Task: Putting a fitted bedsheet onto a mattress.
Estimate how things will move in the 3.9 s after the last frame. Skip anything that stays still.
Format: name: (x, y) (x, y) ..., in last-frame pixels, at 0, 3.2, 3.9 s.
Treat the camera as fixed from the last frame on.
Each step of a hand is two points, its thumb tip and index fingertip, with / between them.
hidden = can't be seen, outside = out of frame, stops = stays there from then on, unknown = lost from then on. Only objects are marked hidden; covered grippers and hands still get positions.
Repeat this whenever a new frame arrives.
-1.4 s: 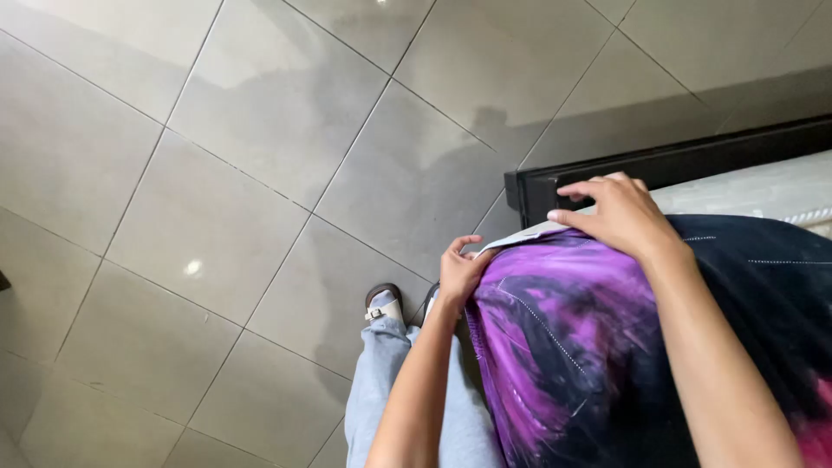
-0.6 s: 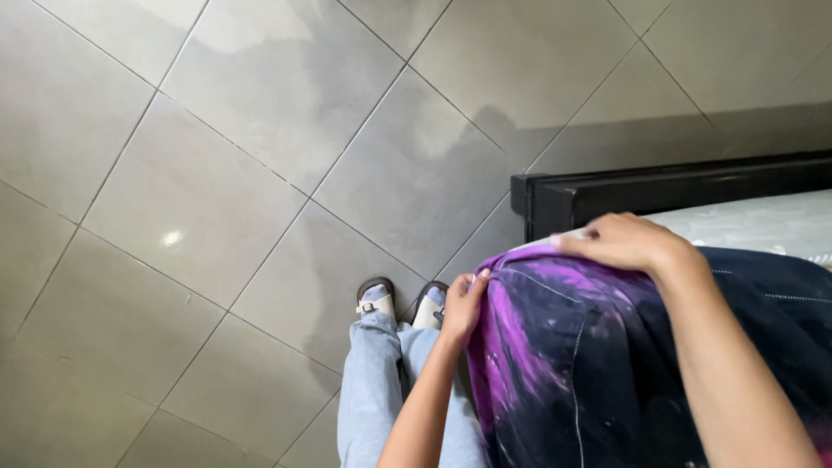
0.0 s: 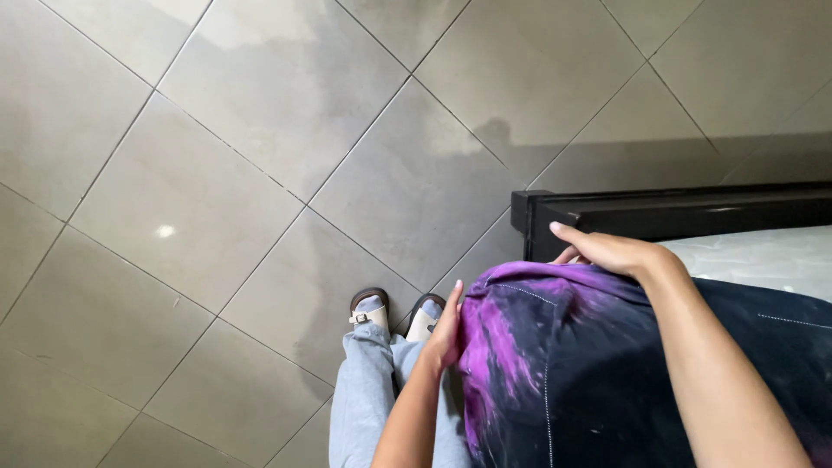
pink, purple and black tie-dye fitted bedsheet: (630, 371) outside outside
left hand: (467, 275)/(493, 297) outside outside
right hand: (550, 232)/(552, 271) outside outside

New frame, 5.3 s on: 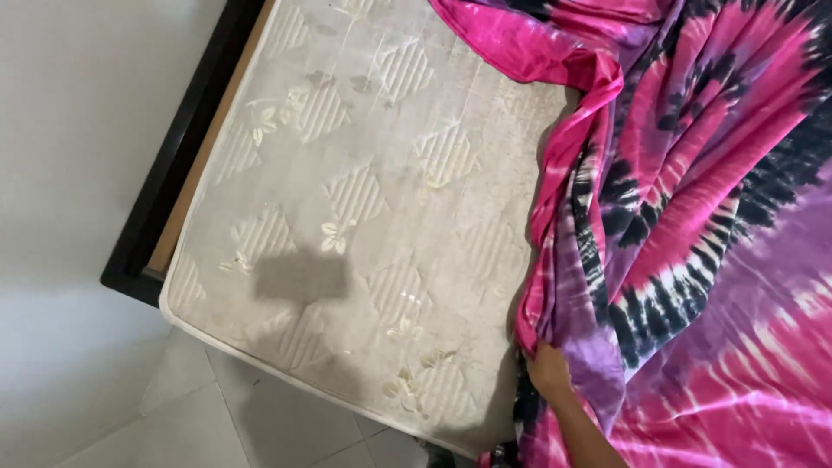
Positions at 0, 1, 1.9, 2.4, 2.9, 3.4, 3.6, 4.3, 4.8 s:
pink, purple and black tie-dye fitted bedsheet: (689, 247) (491, 249) (357, 244) (257, 214) (244, 217) (271, 229) (284, 229) (276, 236) (276, 232)
left hand: (513, 455)/(516, 460) (341, 433)/(347, 423) (137, 422)/(160, 374) (61, 262)/(81, 271) (121, 299)/(138, 311) (160, 314)/(179, 315) (170, 330)/(180, 330) (148, 311)/(161, 319) (164, 321)/(177, 322)
right hand: (526, 350)/(533, 347) (321, 332)/(348, 302) (214, 301)/(236, 292) (137, 194)/(163, 182) (135, 254)/(131, 228) (133, 220)/(135, 209) (141, 265)/(138, 238) (154, 256)/(157, 256) (152, 250)/(142, 238)

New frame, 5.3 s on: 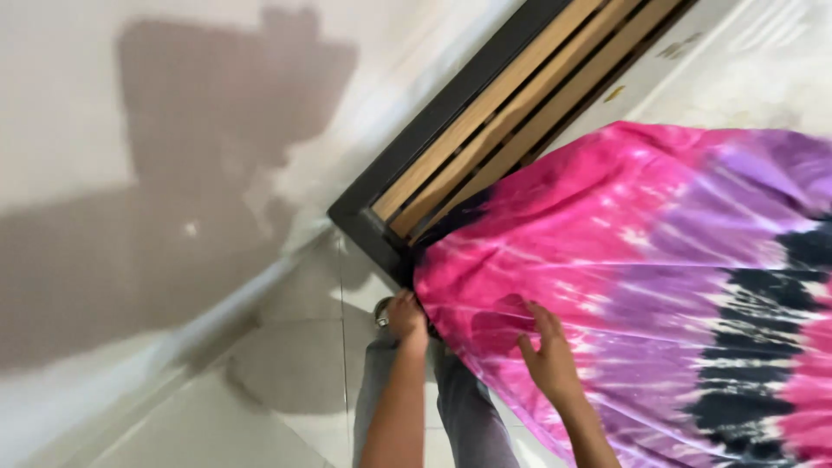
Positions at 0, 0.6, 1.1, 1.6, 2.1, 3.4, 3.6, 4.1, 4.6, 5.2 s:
pink, purple and black tie-dye fitted bedsheet: (650, 286) (717, 313) (717, 313) (717, 313) (778, 272) outside outside outside outside outside
left hand: (407, 295)/(412, 305) (305, 349)/(308, 354) (293, 297)/(302, 300) (379, 184)/(388, 194) (676, 33)/(658, 56) (807, 14)/(766, 54) outside outside outside outside
right hand: (521, 339)/(528, 302) (515, 333)/(531, 300) (526, 331)/(519, 318) (589, 313)/(565, 305) (720, 112)/(697, 138) outside outside outside outside outside

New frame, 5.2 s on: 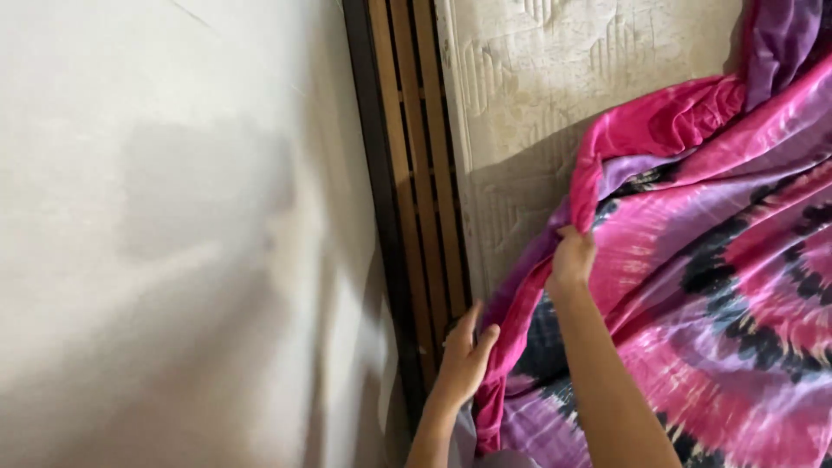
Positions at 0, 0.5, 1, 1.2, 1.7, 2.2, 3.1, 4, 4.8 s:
pink, purple and black tie-dye fitted bedsheet: (689, 286) (754, 262) (769, 69) (765, 21) outside outside outside outside outside
left hand: (494, 328)/(482, 312) (486, 234)/(478, 239) (540, 191)/(554, 184) (462, 109)/(461, 117) outside outside outside outside outside
right hand: (557, 231)/(560, 222) (539, 257)/(528, 253) (578, 104)/(573, 120) (525, 62)/(523, 69) outside outside outside outside outside

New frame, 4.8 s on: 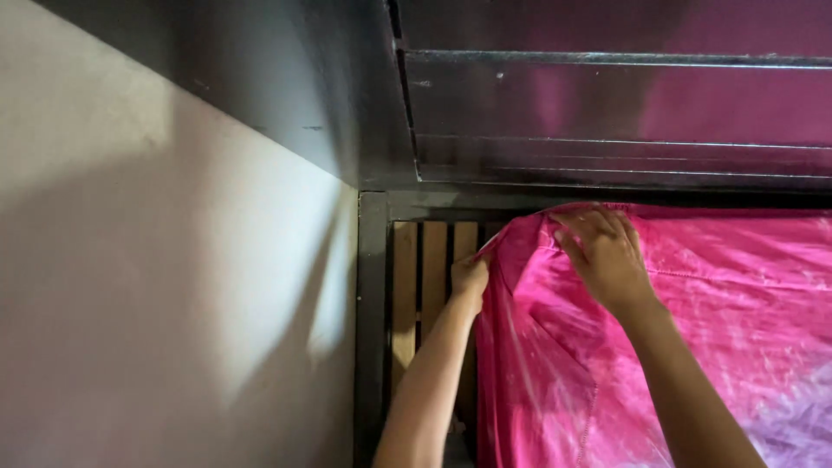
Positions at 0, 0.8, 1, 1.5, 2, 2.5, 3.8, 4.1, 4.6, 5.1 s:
pink, purple and black tie-dye fitted bedsheet: (663, 331) (659, 351) (690, 370) (709, 390) (672, 374) (655, 346) (658, 324) (651, 330) (657, 323) (638, 312)
left hand: (488, 260)/(489, 263) (473, 301)/(472, 299) (487, 340)/(475, 331) (460, 352)/(459, 356) (491, 300)/(486, 308) (494, 301)/(497, 297) (504, 263)/(498, 263) (482, 256)/(485, 256) (488, 254)/(487, 256) (498, 236)/(496, 242)
right hand: (558, 238)/(558, 217) (573, 241)/(578, 215) (576, 249)/(579, 233) (588, 225)/(581, 216) (563, 221)/(557, 216) (584, 227)/(579, 218) (582, 196)/(592, 195) (578, 228)/(587, 206) (578, 207)/(584, 205) (571, 198)/(584, 212)

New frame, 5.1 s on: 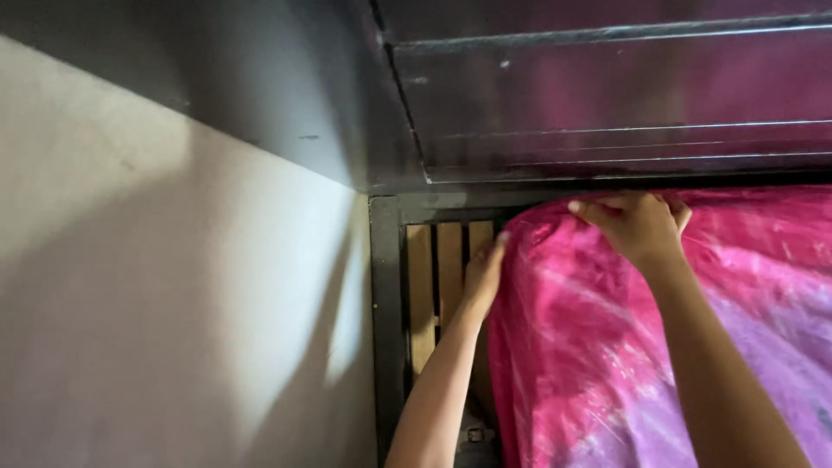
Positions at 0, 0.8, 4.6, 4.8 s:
pink, purple and black tie-dye fitted bedsheet: (663, 325) (710, 327) outside outside
left hand: (502, 244)/(502, 249) (514, 334)/(518, 333) unknown
right hand: (580, 200)/(595, 215) (681, 206)/(669, 201) unknown

